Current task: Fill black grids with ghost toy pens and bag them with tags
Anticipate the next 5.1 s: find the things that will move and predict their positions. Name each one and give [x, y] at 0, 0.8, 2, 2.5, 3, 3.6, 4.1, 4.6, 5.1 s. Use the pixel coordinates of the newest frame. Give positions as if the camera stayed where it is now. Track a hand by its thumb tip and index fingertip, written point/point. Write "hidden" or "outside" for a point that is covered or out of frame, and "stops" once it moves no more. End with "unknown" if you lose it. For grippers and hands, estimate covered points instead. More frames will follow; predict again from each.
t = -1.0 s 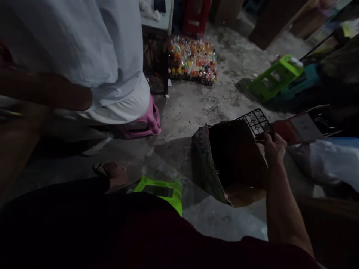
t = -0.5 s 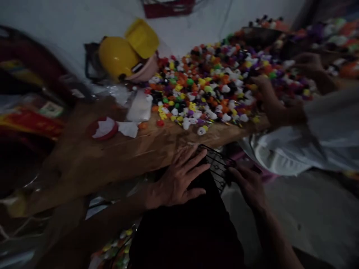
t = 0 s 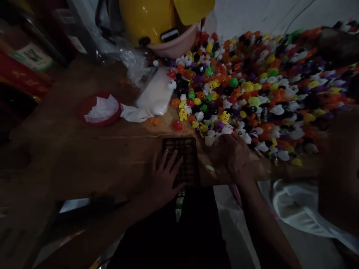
yellow toy pen: hidden hidden [183, 118] [184, 119] [178, 112] [180, 112] [182, 104] hidden hidden
white ghost toy pen: hidden hidden [211, 144] [211, 144] [211, 144] [211, 144] [203, 136] [185, 125] [181, 126]
left hand: [185, 181]/[184, 159] [176, 123]/[179, 122] [186, 119]/[188, 116] [189, 119]/[188, 117] [184, 109]/[185, 110] [189, 110]/[188, 109] [179, 99]/[181, 108] [176, 165]/[180, 158] [170, 145]/[173, 139]
right hand: [217, 138]/[216, 143] [197, 125]/[196, 125] [276, 111]/[280, 113] [303, 97]/[294, 101] [220, 163]/[234, 151] [230, 134]/[229, 127] [208, 128]/[204, 127] [176, 140]/[179, 140] [171, 138]/[173, 140]

